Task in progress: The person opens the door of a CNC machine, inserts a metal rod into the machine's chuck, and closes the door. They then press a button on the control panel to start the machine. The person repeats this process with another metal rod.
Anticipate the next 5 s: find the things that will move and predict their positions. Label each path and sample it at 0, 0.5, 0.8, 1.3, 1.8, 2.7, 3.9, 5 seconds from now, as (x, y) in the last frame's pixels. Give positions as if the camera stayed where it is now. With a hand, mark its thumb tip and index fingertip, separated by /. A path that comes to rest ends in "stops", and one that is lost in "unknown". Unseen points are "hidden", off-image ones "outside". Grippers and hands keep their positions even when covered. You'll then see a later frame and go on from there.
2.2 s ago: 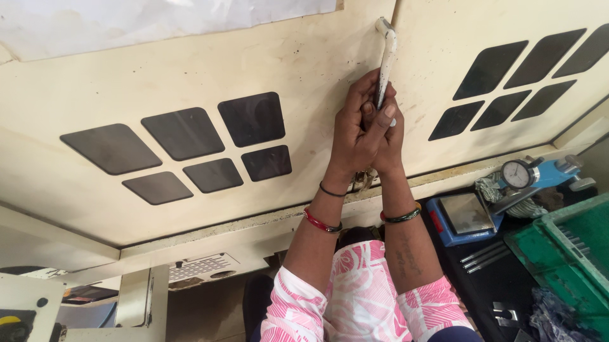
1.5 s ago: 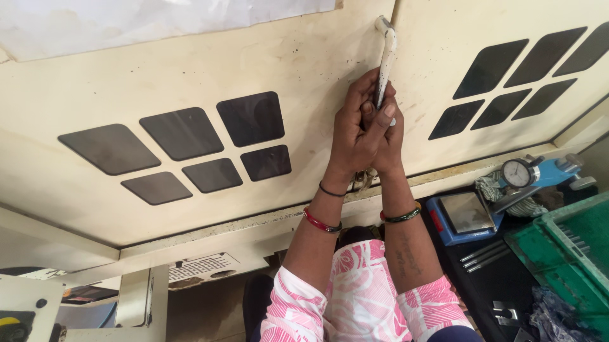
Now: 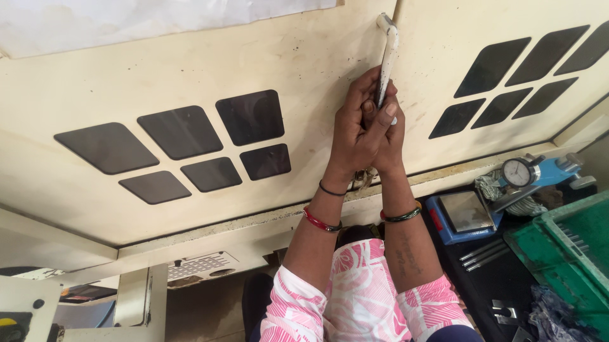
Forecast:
cream sliding machine door with windows: (203, 120) (210, 119) (215, 121) (96, 154) outside outside outside outside
shiny metal rod: (394, 121) (360, 139) (341, 150) (310, 167) (199, 197) (211, 136) (199, 115) (173, 88)
shiny metal rod: hidden hidden hidden hidden hidden (188, 94) (202, 90) (182, 137)
left hand: (393, 107)/(381, 71) (417, 90)/(396, 91) (416, 94)/(395, 98) (314, 116)/(295, 129) (177, 138)/(162, 157) (27, 183)/outside (24, 184)/outside (13, 186)/outside
right hand: (370, 103)/(367, 90) (366, 116)/(373, 99) (368, 123)/(373, 108) (291, 155)/(293, 132) (190, 190)/(182, 167) (215, 102)/(237, 108) (209, 82)/(222, 72) (174, 103)/(193, 85)

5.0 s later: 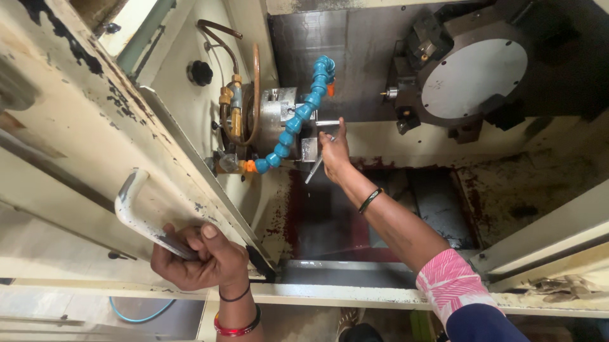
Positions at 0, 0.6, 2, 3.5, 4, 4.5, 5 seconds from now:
cream sliding machine door with windows: (86, 171) (97, 161) (228, 231) (427, 236) (432, 242) stops
shiny metal rod: (315, 168) (320, 192) hidden outside outside outside outside
left hand: (202, 226)/(165, 231) (207, 214)/(176, 213) (392, 257)/(382, 254) outside outside outside outside
right hand: (320, 135)/(342, 119) (312, 160)/(323, 142) outside outside outside outside outside

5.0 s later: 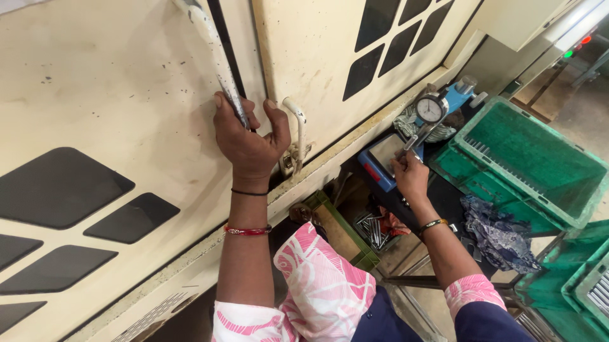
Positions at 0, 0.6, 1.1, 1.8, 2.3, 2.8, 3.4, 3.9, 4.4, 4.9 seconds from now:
cream sliding machine door with windows: (84, 166) (82, 167) (83, 166) (8, 253) stops
shiny metal rod: (408, 146) (403, 147) (403, 147) (396, 174) (335, 216) (329, 225) (329, 225) (330, 225) (329, 230) (255, 265)
small flat metal snap gauges: (463, 242) (463, 242) (463, 242) (463, 242) (463, 242) (460, 236) (452, 226) (442, 228) (444, 233) (263, 249)
left hand: (264, 101)/(218, 91) (263, 102)/(219, 93) (263, 102)/(219, 93) (320, 165)/(282, 153) (343, 214)/(351, 220) (330, 217)/(336, 222) (331, 216)/(337, 221) (333, 218)/(337, 223) (332, 222)/(336, 227) (284, 263)/(266, 262)
right hand: (392, 161)/(399, 155) (394, 152)/(400, 147) (395, 152)/(401, 146) (381, 194)/(385, 190) (394, 236)/(403, 226) (445, 247)/(473, 242) (445, 223)/(459, 217) (421, 235)/(449, 215) (430, 221)/(435, 216) (264, 226)/(259, 246)

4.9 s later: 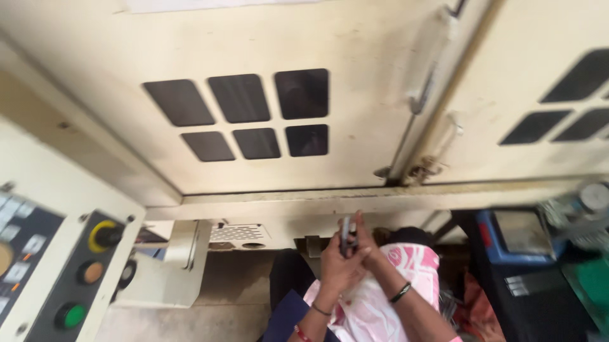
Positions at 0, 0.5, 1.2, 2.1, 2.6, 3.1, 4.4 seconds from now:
shiny metal rod: (344, 236) (316, 242) (334, 245) (345, 247) (346, 255) (348, 261) (352, 249)
small flat metal snap gauges: (353, 231) (333, 249) (347, 254) (352, 254) (353, 260) (343, 257) (356, 259)
left hand: (368, 250)/(353, 240) (325, 245)/(320, 243) (332, 251)/(328, 239) (335, 255)/(338, 246) (351, 265)/(337, 254) (360, 273)/(339, 277) (362, 269)/(348, 261)
right hand: (364, 215)/(348, 229) (337, 237)/(332, 242) (346, 234)/(342, 247) (347, 235)/(345, 247) (343, 241)/(345, 252) (338, 246)/(343, 258) (355, 223)/(360, 241)

